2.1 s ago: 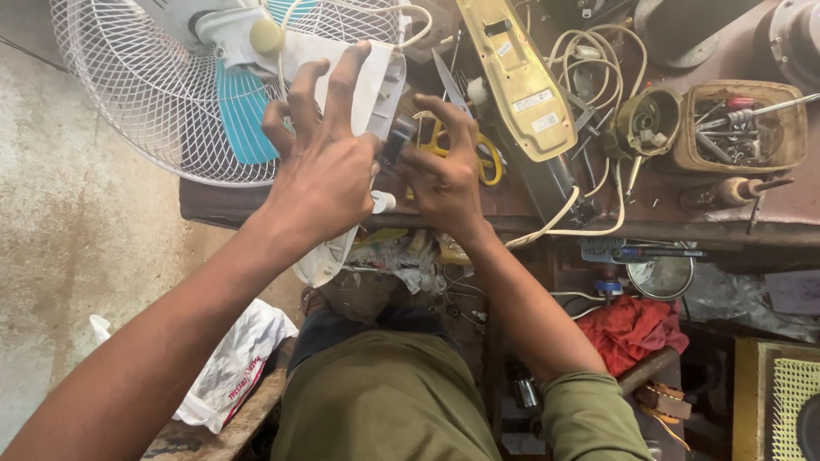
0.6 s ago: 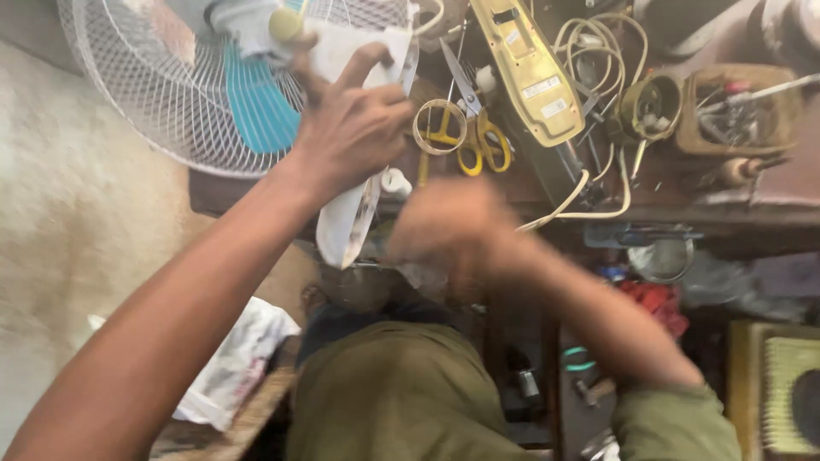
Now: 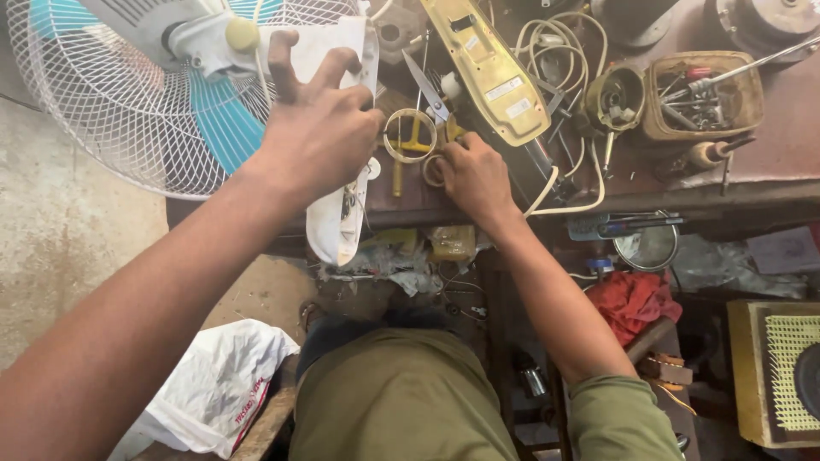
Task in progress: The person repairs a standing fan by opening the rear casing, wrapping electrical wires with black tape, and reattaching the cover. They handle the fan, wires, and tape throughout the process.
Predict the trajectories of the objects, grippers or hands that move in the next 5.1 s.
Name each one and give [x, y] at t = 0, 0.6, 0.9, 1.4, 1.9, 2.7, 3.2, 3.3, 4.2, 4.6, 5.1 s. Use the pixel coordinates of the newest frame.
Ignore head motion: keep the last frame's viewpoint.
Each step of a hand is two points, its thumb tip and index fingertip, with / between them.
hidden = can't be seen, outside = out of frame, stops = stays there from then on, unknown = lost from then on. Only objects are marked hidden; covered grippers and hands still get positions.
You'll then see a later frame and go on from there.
white fan with blue blades: [224, 61] [266, 53] [270, 57] [265, 49] [264, 50] [270, 44] [267, 38] [263, 34] [259, 22] stops
small black tape roll: [436, 170] [444, 172] [448, 173] [455, 174] stops
white cylindrical capacitor: [372, 168] [450, 150] [445, 69] [403, 72] [385, 80] [391, 78] [387, 71] [385, 68] [383, 55] [385, 65] [383, 64]
left hand: [363, 127]/[358, 138] [376, 164]/[365, 156] [373, 173]/[367, 166] [357, 178]/[356, 169] [355, 181]/[353, 164] [353, 180]/[358, 160] [354, 182]/[358, 165] [354, 181]/[358, 160] [347, 166]/[351, 93] [344, 163]/[344, 92] [343, 163]/[339, 96]
right hand: [437, 162]/[441, 151] [415, 188]/[416, 153] [409, 120]/[418, 79] [383, 135]/[385, 86] [368, 142]/[377, 113] [360, 125]/[380, 83] [350, 121]/[369, 80] [352, 120]/[368, 78] [350, 91]/[362, 65] [351, 125]/[366, 60] [356, 128]/[371, 69]

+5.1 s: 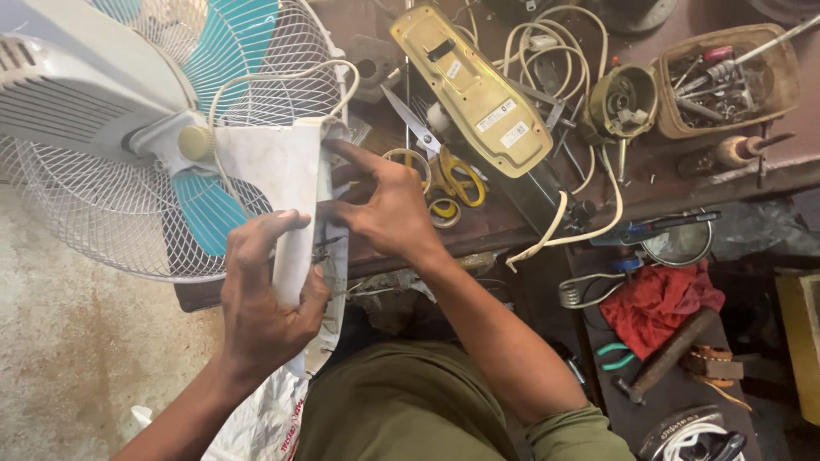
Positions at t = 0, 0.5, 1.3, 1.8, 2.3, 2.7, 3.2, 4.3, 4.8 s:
white fan with blue blades: [183, 160] [180, 152] [227, 119] [227, 102] [207, 105] [188, 108] [191, 105] [208, 130] [217, 135]
left hand: [312, 266]/[285, 217] [331, 217]/[330, 183] [344, 152]/[338, 141] [356, 159]/[341, 138] [344, 152]/[320, 136] [339, 144]/[324, 131] [341, 145]/[338, 125] [347, 156]/[339, 140] [346, 164]/[347, 141]
right hand: [324, 211]/[331, 140] [323, 192]/[345, 142] [340, 176]/[363, 141] [346, 172]/[370, 131] [335, 180]/[358, 148] [333, 169]/[359, 143] [338, 177]/[363, 153] [339, 178]/[370, 150] [335, 181]/[366, 167]

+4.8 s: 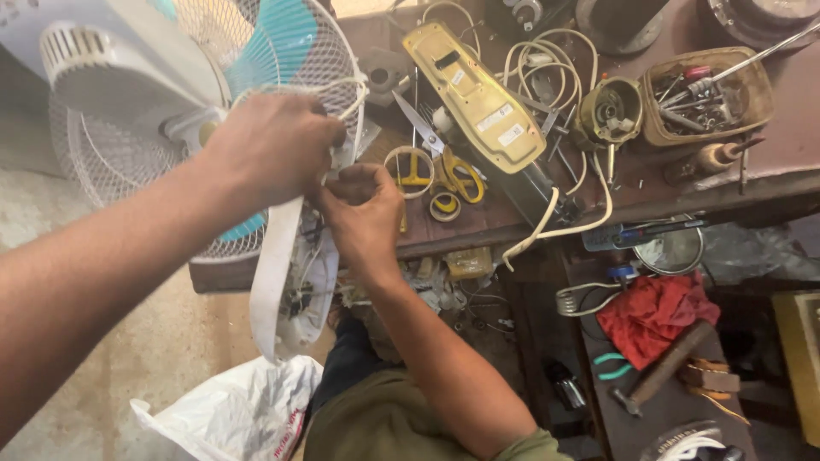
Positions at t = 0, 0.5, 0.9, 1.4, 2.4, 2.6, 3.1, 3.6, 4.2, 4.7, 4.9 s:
white fan with blue blades: [199, 134] [237, 225] [183, 183] [190, 183] [190, 169] [187, 174] [174, 202] [176, 205] [179, 192] [180, 182] [183, 180]
white cylindrical capacitor: hidden hidden hidden [309, 186] [311, 188] [301, 193] [270, 203] [277, 206] [285, 205] [291, 199] [295, 202]
left hand: [319, 169]/[322, 148] [301, 165]/[309, 151] [307, 172]/[318, 137] outside [322, 250]/[297, 223] [286, 239]/[283, 232] [245, 224]/[254, 232] [256, 225]/[258, 228] [278, 225]/[270, 207] [274, 228]/[268, 220] [275, 232]/[270, 228]
right hand: [308, 184]/[340, 174] [336, 184]/[330, 152] [321, 186]/[314, 158] [320, 182]/[309, 153] [326, 187]/[316, 157] [318, 192]/[304, 162] [291, 200]/[278, 175] [296, 202]/[283, 178] [305, 197]/[290, 176] [303, 196]/[310, 172] [307, 212]/[308, 195]

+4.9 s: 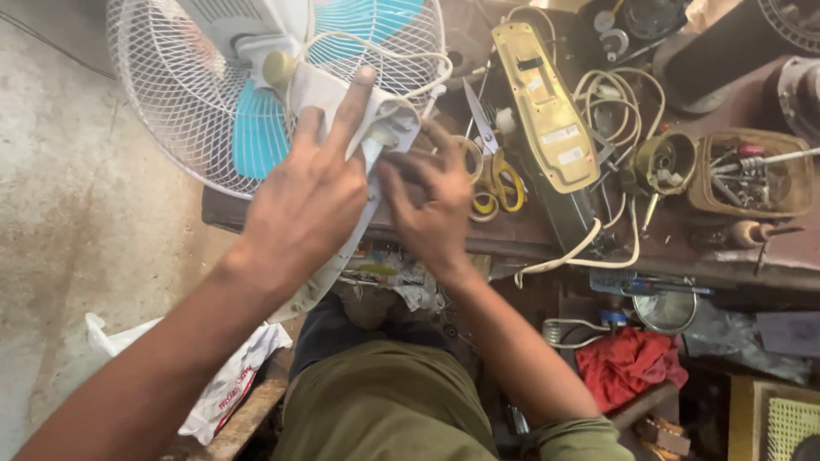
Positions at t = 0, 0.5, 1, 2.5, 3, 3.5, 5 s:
white fan with blue blades: [272, 87] [277, 86] [293, 73] [242, 64] [245, 58] [251, 51] [307, 40]
white cylindrical capacitor: [372, 151] hidden hidden [445, 134] [445, 131] [428, 140] [425, 114]
left hand: [339, 175]/[334, 169] [364, 178]/[357, 164] [399, 157]/[410, 124] [435, 61]/[428, 68] [430, 67]/[426, 72] [423, 58]/[428, 53] [456, 66]/[455, 43]
right hand: [380, 166]/[386, 150] [382, 163]/[387, 148] [377, 174]/[383, 162] [425, 139]/[453, 116] [423, 129]/[432, 123] [413, 138]/[422, 126] [416, 125]/[422, 140]

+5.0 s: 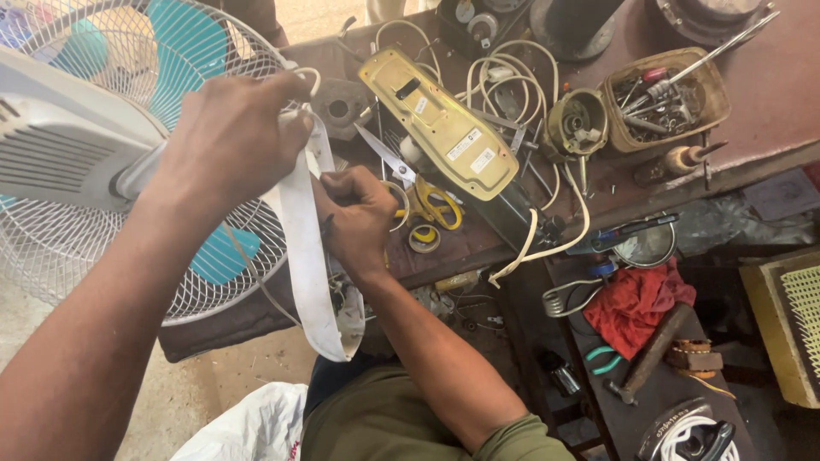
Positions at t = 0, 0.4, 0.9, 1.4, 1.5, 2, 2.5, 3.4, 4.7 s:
white fan with blue blades: [160, 166] [151, 172] [139, 173] [172, 167] [174, 162] [196, 160] [213, 156] [187, 164] [247, 156]
white cylindrical capacitor: [313, 164] hidden hidden hidden hidden hidden [340, 175] [327, 193] [349, 193]
left hand: [310, 119]/[301, 95] [310, 158]/[303, 147] [311, 147]/[307, 135] [311, 148]/[307, 130] [312, 145]/[306, 130] [321, 140]/[313, 131] [323, 153]/[315, 138] [322, 166]/[318, 153] [341, 170]/[347, 160]
right hand: [309, 178]/[323, 187] [304, 194]/[329, 202] [299, 181]/[322, 172] [313, 177]/[332, 159] [315, 174]/[331, 161] [324, 175]/[340, 167] [328, 183]/[343, 167] [319, 212]/[334, 150] [327, 214]/[333, 203]

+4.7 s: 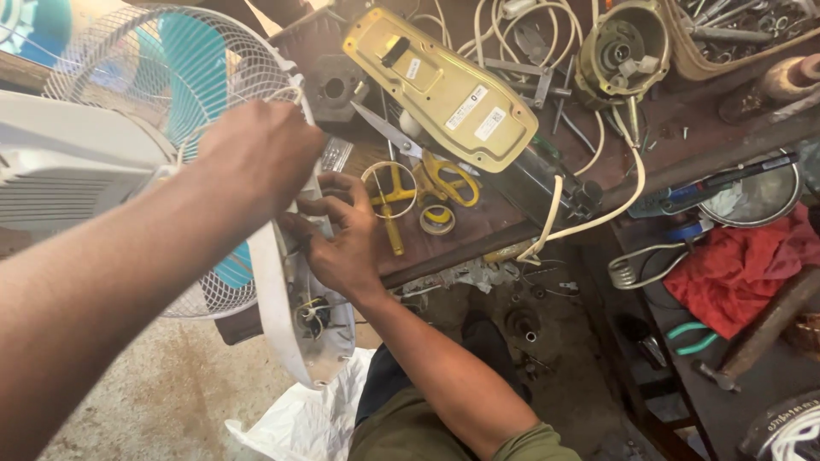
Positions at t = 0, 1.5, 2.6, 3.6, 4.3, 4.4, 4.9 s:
white fan with blue blades: [173, 173] [92, 221] [79, 217] [75, 210] [75, 212] [78, 212] [72, 218]
beige cover plate with labels: [442, 90] [395, 86] [391, 107] stops
left hand: [287, 171]/[296, 157] [272, 236]/[194, 164] [265, 263]/[160, 183] [259, 256]/[161, 175] [266, 257]/[172, 175] stops
right hand: [283, 218]/[291, 204] [408, 158]/[441, 86] [263, 202]/[268, 196] [260, 184]/[275, 179] [270, 193]/[286, 195] [272, 192]/[291, 186] [286, 199]/[302, 183]

